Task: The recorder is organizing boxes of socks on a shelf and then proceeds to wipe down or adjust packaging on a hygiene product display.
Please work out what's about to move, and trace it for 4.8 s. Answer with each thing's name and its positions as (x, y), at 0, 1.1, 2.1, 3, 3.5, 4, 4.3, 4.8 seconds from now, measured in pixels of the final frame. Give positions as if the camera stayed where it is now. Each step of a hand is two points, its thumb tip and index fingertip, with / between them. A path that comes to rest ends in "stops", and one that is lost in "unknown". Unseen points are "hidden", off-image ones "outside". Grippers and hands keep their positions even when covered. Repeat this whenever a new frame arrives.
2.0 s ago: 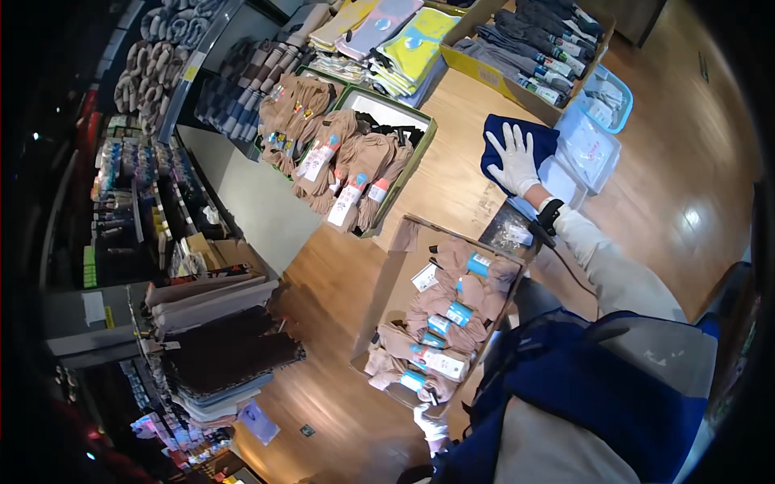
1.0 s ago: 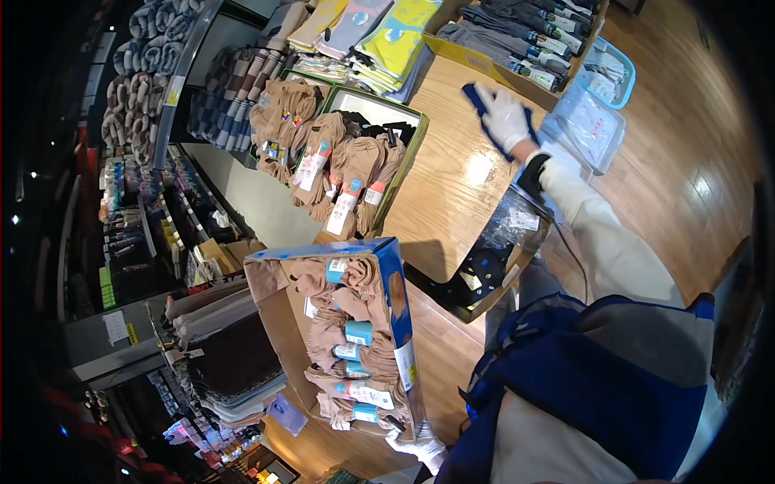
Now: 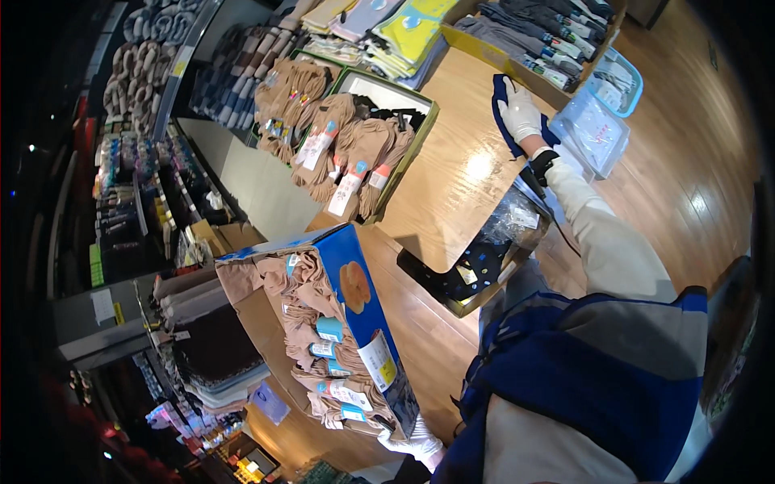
dark blue cleaning cloth: (516, 116) (480, 159) (550, 252) (533, 269) (504, 287) (383, 324) (349, 319) (306, 275)
blue-sided cardboard box of beige socks: (322, 329) (323, 338) (482, 199) (472, 179) (476, 170) stops
left hand: (388, 420)/(383, 406) (383, 434)/(379, 416) (434, 315)/(436, 315) (433, 251)/(418, 244) (395, 321)/(396, 305) (347, 371)/(350, 357) (332, 344)/(338, 330) (301, 269)/(295, 266)
right hand: (498, 98)/(506, 74) (454, 152)/(453, 138) (545, 255)/(545, 252) (525, 269)/(526, 264) (482, 290)/(490, 278) (380, 332)/(363, 314) (334, 316)/(332, 301) (303, 277)/(286, 262)

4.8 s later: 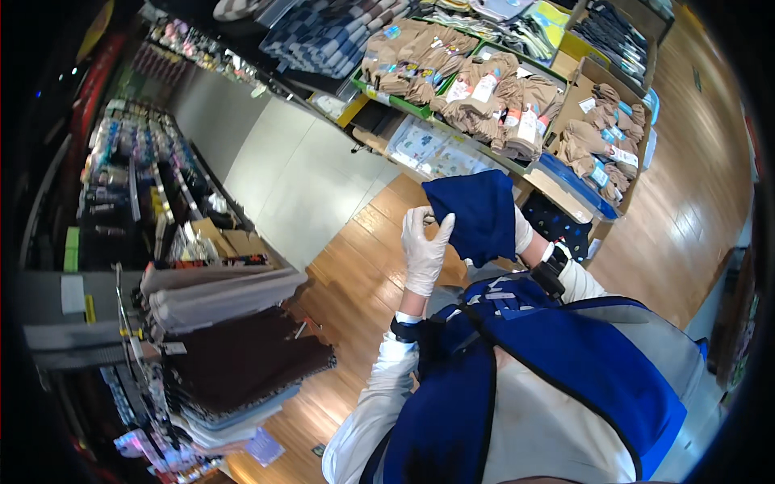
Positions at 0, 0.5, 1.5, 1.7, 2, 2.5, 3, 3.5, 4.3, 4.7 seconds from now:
dark blue cleaning cloth: (476, 214) (482, 211) (525, 217) (524, 220) (511, 247) (504, 287) (509, 293) (518, 280) (586, 268) (574, 281)
green tray of beige socks with red and white labels: (503, 104) (503, 104) (507, 108) (503, 115) (490, 137) (480, 167) (479, 166) (505, 138) (612, 163) (618, 160)
left hand: (450, 218)/(435, 218) (421, 172)/(427, 174) (447, 136)/(445, 133) (441, 150)/(444, 153) (424, 181)/(431, 184) (415, 178)/(439, 193) (430, 167)/(443, 176) (440, 116)/(447, 136) (581, 122)/(571, 126) (539, 133)/(544, 130)
right hand: (463, 222)/(452, 195) (478, 212)/(482, 189) (542, 195)/(531, 196) (537, 197)/(530, 196) (525, 227)/(520, 222) (518, 264)/(518, 256) (507, 266)/(524, 248) (528, 254)/(541, 239) (606, 256)/(605, 251) (604, 283)/(594, 264)

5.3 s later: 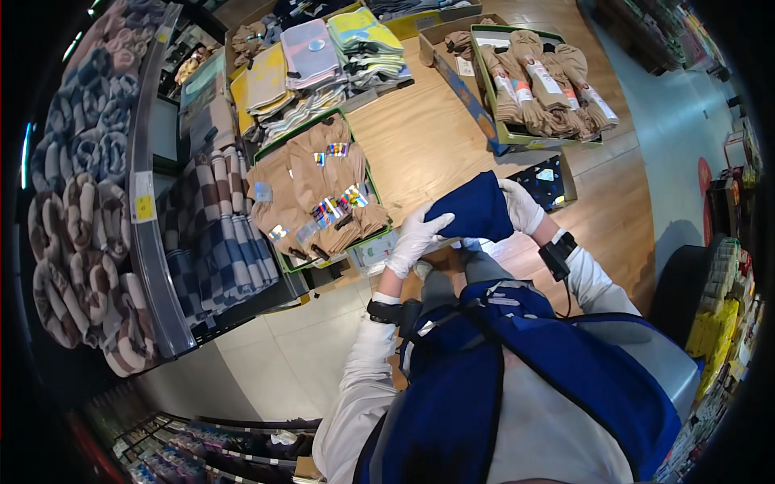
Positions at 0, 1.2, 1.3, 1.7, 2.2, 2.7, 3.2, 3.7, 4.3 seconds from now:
dark blue cleaning cloth: (473, 209) (430, 168) (434, 171) (436, 174) (401, 123) (421, 157) (421, 170) (415, 159) (433, 141)
left hand: (451, 215)/(450, 205) (418, 196)/(417, 186) (426, 209)/(425, 197) (433, 205)/(425, 175) (408, 144)/(386, 120) (427, 180)/(416, 153) (417, 190)/(409, 162) (414, 179)/(406, 153) (438, 153)/(431, 129)
right hand: (499, 176)/(480, 186) (456, 175)/(451, 162) (469, 187)/(452, 177) (443, 197)/(430, 174) (405, 143)/(397, 116) (433, 177)/(423, 151) (433, 184)/(418, 159) (429, 174)/(415, 151) (447, 151)/(439, 127)

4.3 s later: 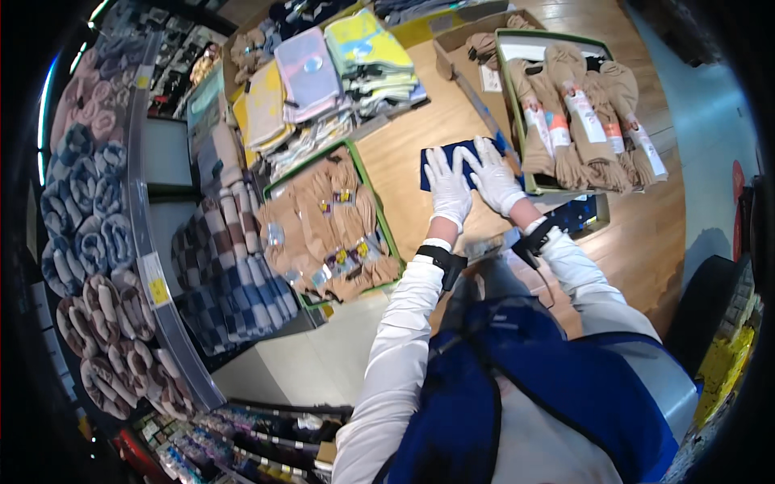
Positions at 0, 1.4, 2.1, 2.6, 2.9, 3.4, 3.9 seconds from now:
dark blue cleaning cloth: (458, 163) (428, 133) (447, 225) (432, 149) (455, 183) (500, 233) (610, 264)
left hand: (463, 177)/(455, 149) (422, 149)/(413, 125) (450, 240)/(438, 215) (439, 160)/(424, 135) (457, 197)/(450, 170) (493, 249)/(491, 224) (533, 214)/(518, 209)
right hand: (473, 174)/(465, 148) (427, 149)/(425, 124) (463, 241)/(448, 217) (444, 161)/(433, 136) (469, 200)/(460, 171) (516, 229)/(505, 213) (627, 213)/(606, 228)

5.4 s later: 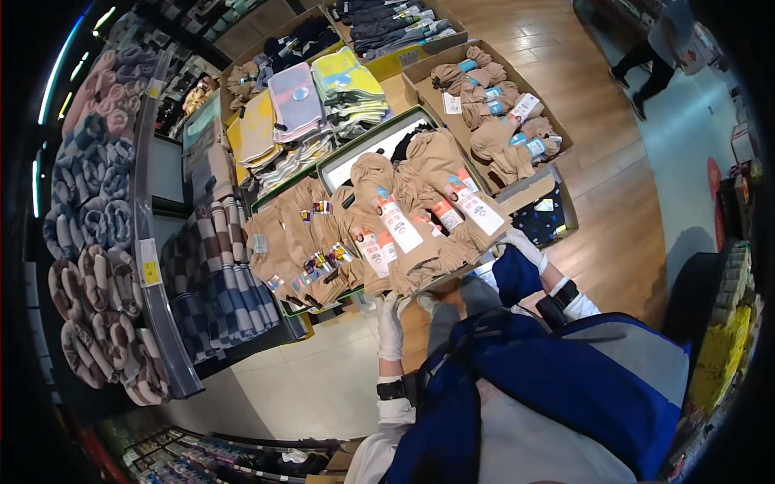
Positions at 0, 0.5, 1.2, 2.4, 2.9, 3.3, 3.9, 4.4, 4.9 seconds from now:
dark blue cleaning cloth: (516, 275) (513, 264) (534, 255) (400, 300) (403, 325) (445, 323) (513, 284) (497, 317) (375, 323)
green tray of beige socks with red and white labels: (412, 204) (413, 198) (389, 197) stops
green tray of beige socks with shiny labels: (303, 242) (303, 242) (303, 242) (313, 240) (304, 260) (320, 221) (425, 178) (415, 182) (415, 182)
left hand: (390, 298)/(384, 282) (396, 283)/(399, 276) (398, 297)/(400, 284) (311, 292)/(322, 289) (303, 320)/(310, 317) (311, 298)/(319, 293) (402, 249)/(406, 244) (388, 271)/(402, 278) (356, 325)/(362, 307)
right hand: (500, 239)/(486, 227) (499, 230)/(488, 227) (509, 220)/(507, 225) (381, 270)/(381, 276) (382, 285)/(382, 291) (430, 271)/(433, 289) (509, 232)/(511, 251) (494, 258)/(485, 279) (373, 285)/(359, 293)

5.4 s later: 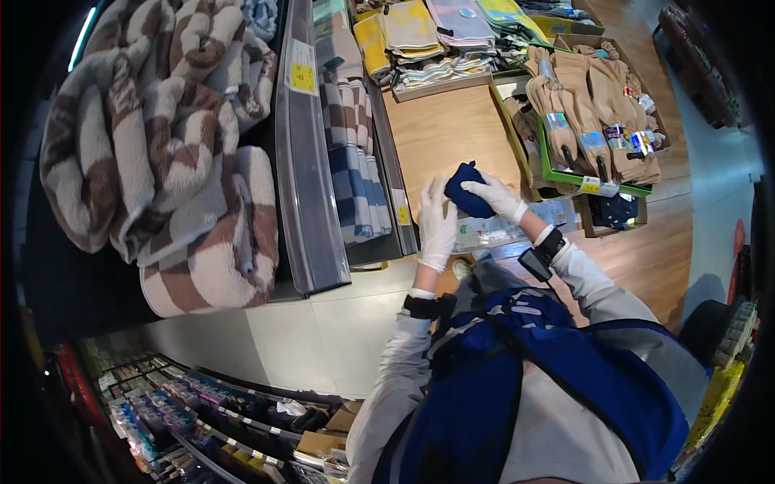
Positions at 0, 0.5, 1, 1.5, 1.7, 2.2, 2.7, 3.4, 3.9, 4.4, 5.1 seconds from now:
dark blue cleaning cloth: (469, 191) (445, 204) (402, 159) (431, 214) (417, 185) (430, 206) (401, 157) (405, 215) (395, 124) (406, 179) (395, 139)
left hand: (456, 205)/(451, 179) (451, 224)/(445, 211) (411, 164)/(402, 157) (436, 229)/(431, 216) (423, 192)/(415, 181) (414, 240)/(417, 217) (422, 244)/(409, 216) (400, 266)/(395, 265) stops
right hand: (465, 184)/(458, 182) (461, 214)/(440, 197) (412, 165)/(399, 149) (445, 221)/(429, 207) (426, 190)/(411, 176) (429, 222)/(427, 200) (401, 160)/(390, 143) (408, 232)/(399, 207) (379, 115)/(377, 105) (406, 185)/(387, 169) (392, 140)/(380, 123)

